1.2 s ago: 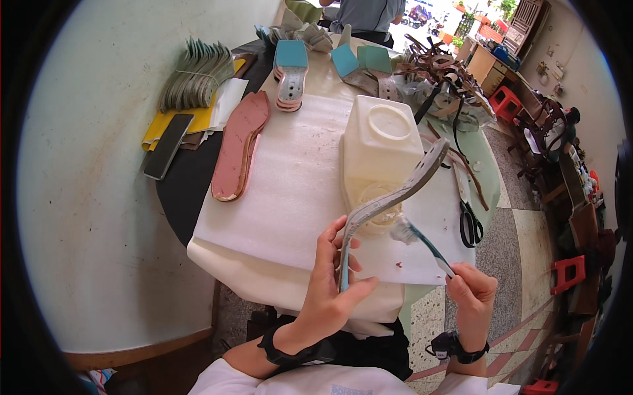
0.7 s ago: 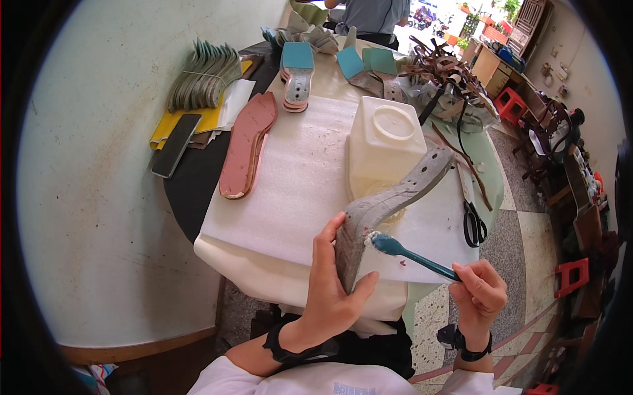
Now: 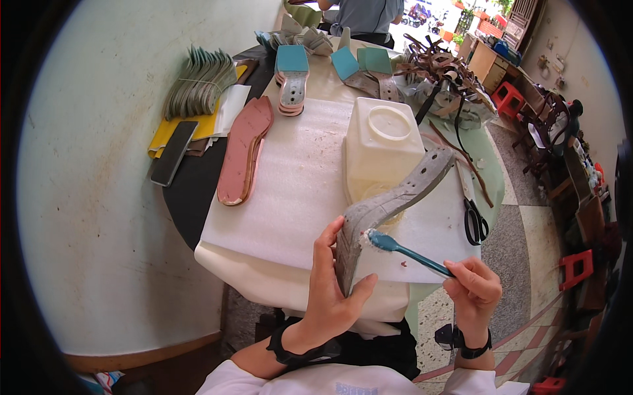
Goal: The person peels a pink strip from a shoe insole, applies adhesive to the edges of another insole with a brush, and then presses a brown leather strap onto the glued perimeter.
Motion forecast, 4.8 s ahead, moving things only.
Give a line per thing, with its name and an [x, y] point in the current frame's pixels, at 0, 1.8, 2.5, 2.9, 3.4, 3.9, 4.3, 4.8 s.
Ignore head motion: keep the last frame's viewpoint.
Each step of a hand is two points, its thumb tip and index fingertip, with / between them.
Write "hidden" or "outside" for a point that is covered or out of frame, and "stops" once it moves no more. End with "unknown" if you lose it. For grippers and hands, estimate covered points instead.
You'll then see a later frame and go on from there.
grey insole with blue toe: [381, 206] [371, 204] [366, 209] [364, 210] [362, 210] [361, 213] stops
teal toothbrush: [413, 256] [394, 266] [417, 246] [421, 235] [431, 230] [436, 230] [435, 229] [445, 223]
left hand: [375, 279]/[338, 219] [367, 274]/[332, 216] [360, 279]/[327, 223] [356, 280]/[323, 224] [352, 281]/[322, 225] unknown
right hand: [442, 283]/[448, 264] [433, 285]/[436, 267] [441, 276]/[449, 257] [441, 270]/[449, 251] [451, 266]/[458, 248] [454, 266]/[464, 245] [456, 263]/[464, 245] [459, 261]/[469, 243]

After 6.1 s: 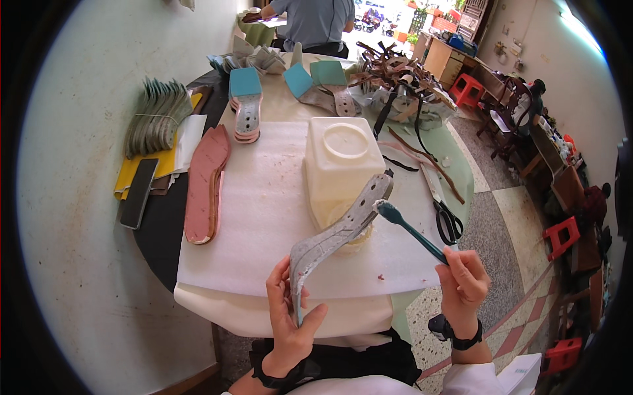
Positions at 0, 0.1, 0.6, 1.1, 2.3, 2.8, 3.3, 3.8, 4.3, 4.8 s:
grey insole with blue toe: [329, 238] [331, 238] [330, 239] [332, 240] [333, 239] [318, 240] [273, 252] [273, 268] [276, 271] [268, 259]
teal toothbrush: [415, 234] [410, 246] [427, 239] [434, 224] [444, 214] [438, 231] [386, 232] [382, 226] [397, 234] [393, 239]
left hand: [325, 309]/[284, 258] [326, 308]/[285, 258] [325, 309]/[284, 258] [324, 308]/[287, 258] [324, 308]/[287, 258] [312, 306]/[280, 256] [281, 318]/[264, 278] [272, 328]/[252, 283] [273, 331]/[261, 289] [265, 315]/[254, 278]
right hand: [437, 269]/[445, 251] [433, 274]/[440, 258] [442, 269]/[450, 250] [456, 254]/[465, 235] [457, 248]/[467, 229] [455, 263]/[463, 244] [417, 253]/[419, 243] [410, 246]/[413, 239] [427, 261]/[429, 249] [423, 265]/[425, 251]

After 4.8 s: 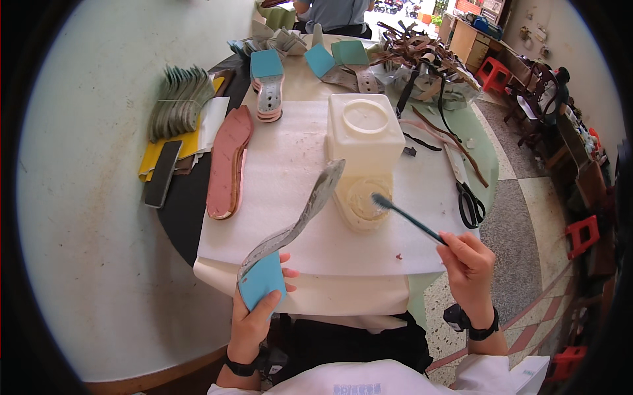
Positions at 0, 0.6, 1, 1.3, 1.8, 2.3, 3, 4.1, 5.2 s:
grey insole with blue toe: [286, 235] [301, 230] [313, 232] [317, 230] [316, 228] [309, 216] [306, 219] [297, 220] [285, 214]
teal toothbrush: [412, 220] [438, 201] [436, 206] [440, 217] [439, 219] [418, 221] [431, 214] [419, 216] [412, 202]
left hand: [279, 291]/[272, 254] [267, 258]/[267, 245] [271, 240]/[271, 231] [275, 235]/[274, 222] [273, 237]/[271, 223] [258, 234]/[252, 215] [256, 237]/[247, 221] [251, 238]/[245, 227] [266, 244]/[262, 232]
right hand: [441, 249]/[443, 234] [461, 232]/[453, 220] [462, 223]/[455, 209] [465, 227]/[460, 212] [463, 232]/[467, 209] [452, 234]/[458, 215] [454, 231]/[461, 212] [434, 241]/[437, 218] [428, 232]/[430, 211]

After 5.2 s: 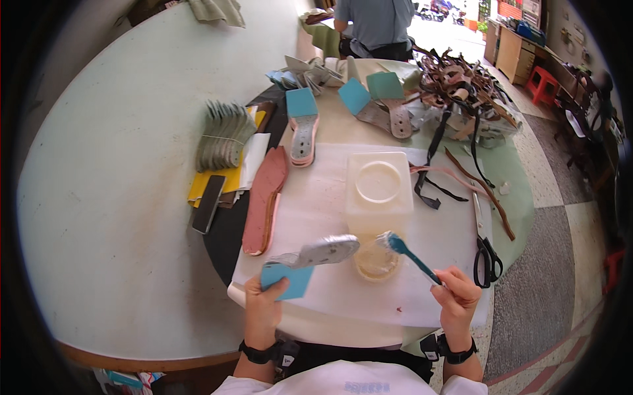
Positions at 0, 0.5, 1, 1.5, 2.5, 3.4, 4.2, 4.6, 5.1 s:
grey insole with blue toe: [305, 258] [326, 268] [338, 276] [335, 281] [332, 262] [327, 258] [329, 257] [334, 255] [342, 263]
teal toothbrush: [417, 262] [400, 238] [393, 260] [395, 249] [400, 291] [404, 268] [428, 275] [393, 297] [401, 304]
left hand: [286, 281]/[283, 271] [304, 311]/[323, 300] [313, 317]/[335, 307] [310, 323]/[333, 312] [307, 309]/[329, 302] [303, 301]/[325, 291] [302, 300]/[326, 292] [303, 295]/[326, 291] [307, 306]/[334, 303]
right hand: [428, 291]/[433, 273] [418, 274]/[423, 252] [413, 291]/[420, 276] [417, 281]/[424, 265] [422, 309]/[424, 295] [431, 293]/[431, 280] [457, 301]/[459, 285] [427, 312]/[422, 295] [433, 308]/[430, 290]

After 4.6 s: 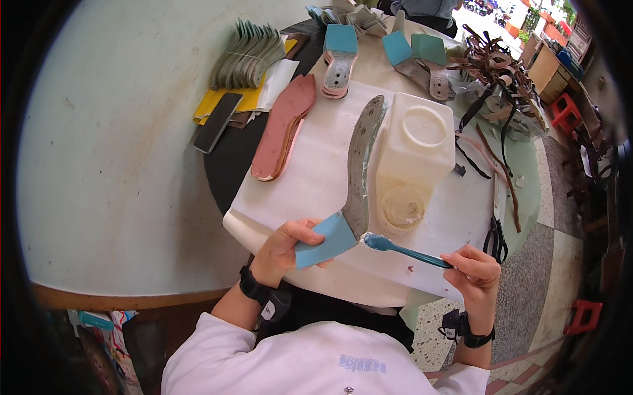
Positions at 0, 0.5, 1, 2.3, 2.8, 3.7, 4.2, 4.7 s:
grey insole with blue toe: [357, 195] [366, 205] [375, 215] [392, 232] [389, 236] [384, 226] [392, 234] [387, 222]
teal toothbrush: [412, 253] [420, 262] [426, 262] [440, 256] [458, 212] [444, 228] [466, 205] [443, 264]
left hand: [315, 234]/[339, 234] [318, 248]/[346, 248] [328, 257]/[356, 256] [336, 270]/[364, 272] [337, 270]/[365, 274] [333, 263]/[362, 265] [336, 271]/[365, 272] [338, 261]/[367, 261]
right hand: [443, 277]/[445, 256] [449, 273]/[453, 253] [456, 269]/[457, 249] [459, 267]/[462, 246] [470, 242]/[480, 221] [462, 250]/[469, 233] [474, 239]/[485, 221] [467, 270]/[467, 251]

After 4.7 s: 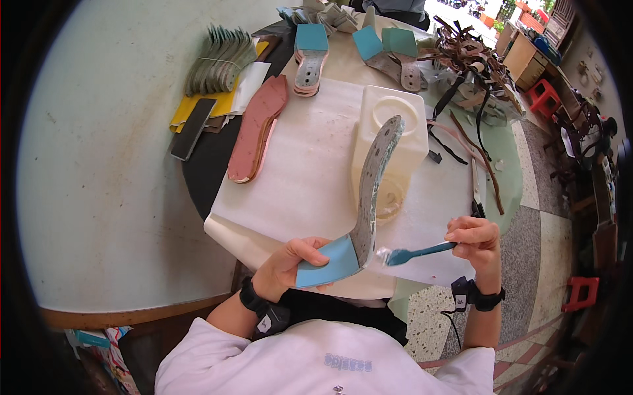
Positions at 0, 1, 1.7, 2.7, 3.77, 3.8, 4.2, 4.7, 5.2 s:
grey insole with blue toe: [365, 214] [371, 217] [375, 220] [365, 215] [313, 145] [316, 142] [347, 133] [390, 126] [432, 150]
teal toothbrush: [425, 251] [430, 246] [430, 242] [451, 189] [414, 214] [414, 215] [418, 214] [426, 221] [452, 237]
left hand: [319, 257]/[348, 255] [322, 258]/[351, 256] [327, 261]/[353, 262] [313, 255]/[343, 254] [296, 196]/[300, 179] [299, 197]/[303, 179] [327, 191]/[328, 171] [366, 189]/[366, 167] [409, 214]/[405, 208]
right hand: [451, 256]/[449, 236] [456, 246]/[455, 228] [456, 242]/[457, 223] [464, 219]/[468, 200] [437, 237]/[440, 224] [436, 236]/[439, 224] [439, 235]/[446, 222] [453, 242]/[458, 235] [357, 282]/[398, 233]

